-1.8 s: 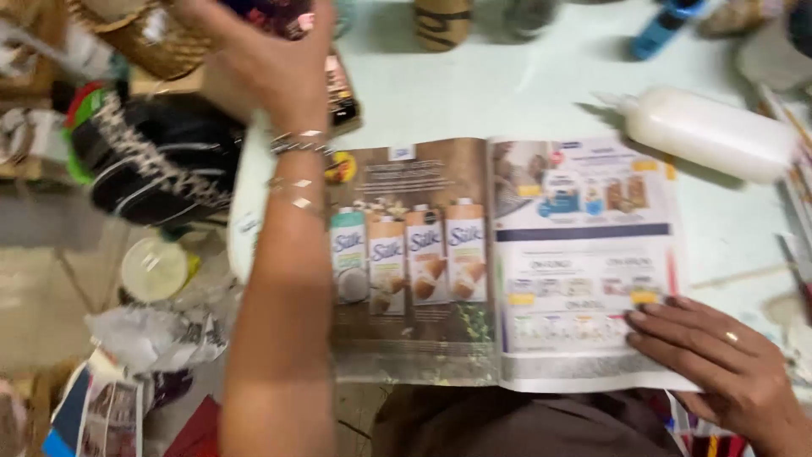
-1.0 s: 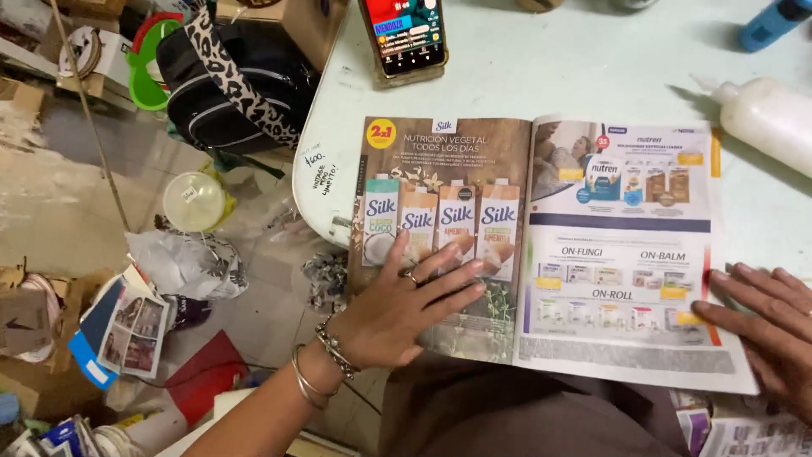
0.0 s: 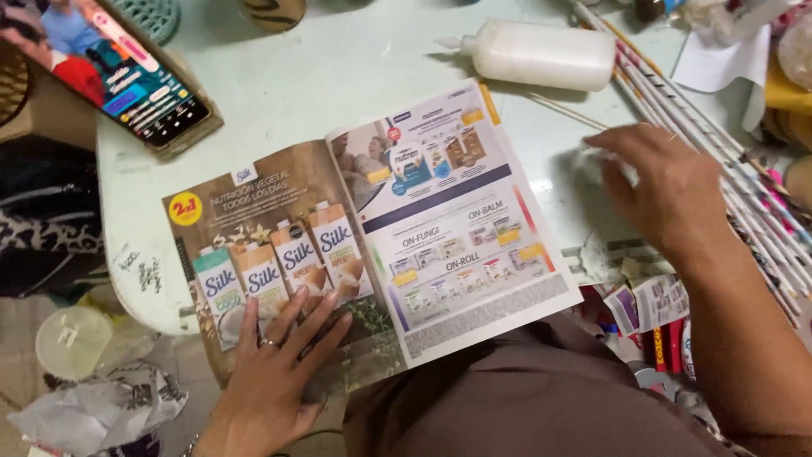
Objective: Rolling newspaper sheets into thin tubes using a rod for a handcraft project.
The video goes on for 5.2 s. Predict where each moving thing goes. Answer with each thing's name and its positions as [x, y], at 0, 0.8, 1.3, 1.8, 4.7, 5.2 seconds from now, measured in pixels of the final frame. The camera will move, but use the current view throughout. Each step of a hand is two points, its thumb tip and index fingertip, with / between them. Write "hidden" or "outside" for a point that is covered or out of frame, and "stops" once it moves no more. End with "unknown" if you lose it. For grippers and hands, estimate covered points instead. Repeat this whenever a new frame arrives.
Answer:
printed magazine sheets: [368, 248] [350, 243] [358, 239] [360, 238] [383, 265] [365, 235]
left hand: [315, 409]/[349, 321] [202, 379]/[212, 365] [178, 322]/[179, 324] [190, 301]/[192, 308] [206, 307]/[196, 307] unknown
right hand: [604, 159]/[594, 138] [553, 261]/[520, 240] [522, 182]/[531, 182] [506, 198]/[528, 156] [532, 198]/[519, 167] [520, 190]/[509, 160]

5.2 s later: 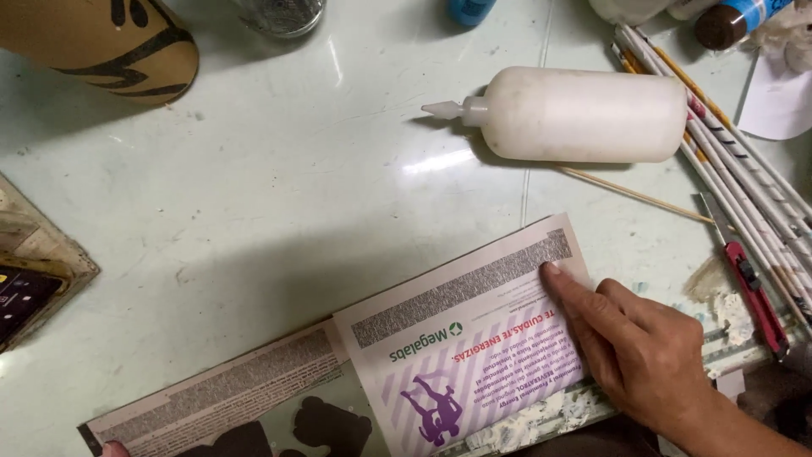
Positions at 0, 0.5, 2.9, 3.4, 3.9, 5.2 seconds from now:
printed magazine sheets: [362, 387] [372, 381] [245, 452] outside [294, 401] [277, 429]

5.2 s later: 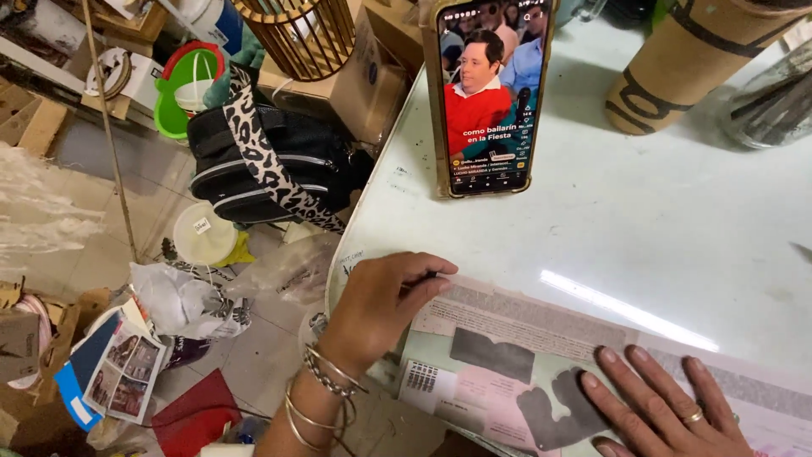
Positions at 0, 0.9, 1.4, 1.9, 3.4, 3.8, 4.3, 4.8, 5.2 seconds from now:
printed magazine sheets: [603, 387] [583, 379] [581, 376] [580, 372] [646, 415] [637, 416] [628, 411] [628, 423] [634, 414]
left hand: [448, 283]/[454, 272] [443, 287]/[442, 259] [442, 281]/[436, 249] [444, 271]/[440, 256] [439, 265]/[455, 268] [439, 264]/[456, 266] [444, 269]/[458, 265] [453, 300]/[464, 292] [526, 349]/[493, 288]
right hand: [595, 447]/[584, 374] [603, 437]/[588, 367] [588, 456]/[595, 365] [598, 452]/[604, 367] [510, 409]/[531, 336] [496, 403]/[534, 358] [489, 374]/[503, 304] [493, 389]/[481, 312] [521, 402]/[518, 330]

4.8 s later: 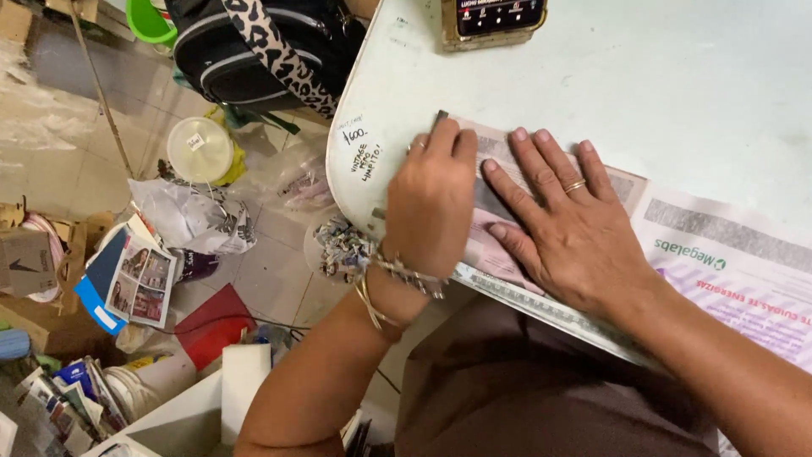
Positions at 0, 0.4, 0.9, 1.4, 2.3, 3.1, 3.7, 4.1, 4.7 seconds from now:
printed magazine sheets: [624, 248] [630, 247] [646, 246] [664, 253] [704, 241] [674, 241] [663, 247] [645, 256] [628, 254]
left hand: [456, 151]/[467, 139] [528, 205]/[497, 143] [554, 227]/[535, 146] [586, 227]/[548, 154] [735, 207]/[738, 198] [717, 188]/[731, 192] [702, 226]/[747, 203] [702, 189]/[706, 192] [642, 264]/[659, 207]
right hand: [493, 229]/[485, 157] [520, 245]/[522, 174] [597, 305]/[685, 204] [719, 339]/[811, 261] [713, 323]/[804, 257] [693, 324]/[799, 254] [713, 337]/[803, 253] [656, 319]/[703, 239] [630, 321]/[680, 240]

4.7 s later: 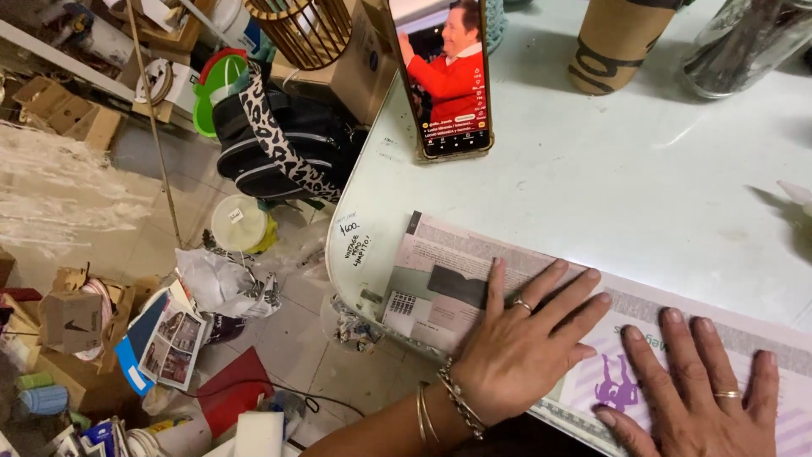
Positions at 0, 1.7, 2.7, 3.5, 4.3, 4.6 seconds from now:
printed magazine sheets: [584, 340] [579, 332] [592, 332] [606, 325] [600, 325] [596, 319]
left hand: [593, 352]/[606, 296] [417, 337]/[451, 272] [714, 452]/outside [764, 455]/outside outside outside

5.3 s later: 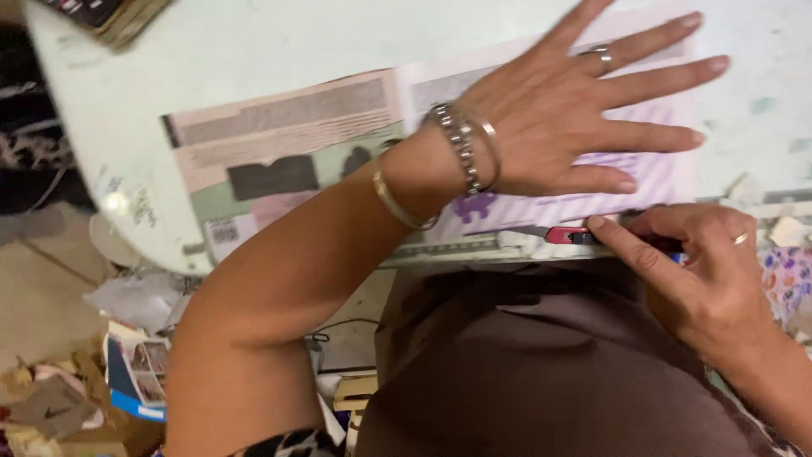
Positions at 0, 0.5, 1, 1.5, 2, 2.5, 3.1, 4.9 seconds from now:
printed magazine sheets: [419, 152] [408, 153] [404, 157] [405, 158] [389, 170] [374, 175] [373, 177] [415, 171]
red utility knife: [579, 235] [548, 231] [521, 238] [422, 257] [432, 251] [408, 259] [268, 288] hidden
left hand: [644, 195]/[713, 139] [542, 176]/[590, 150] [439, 229]/[494, 184] [437, 231]/[480, 189] [303, 255]/[343, 204] [301, 252]/[336, 208] [309, 251]/[342, 206] [387, 264]/[371, 290]
right hand: [641, 228]/[601, 217] [618, 226]/[568, 217] [574, 234]/[536, 224] [475, 250]/[427, 244] [489, 247]/[432, 242] [452, 258]/[412, 251] [313, 283]/[267, 277] [736, 136]/[773, 55]

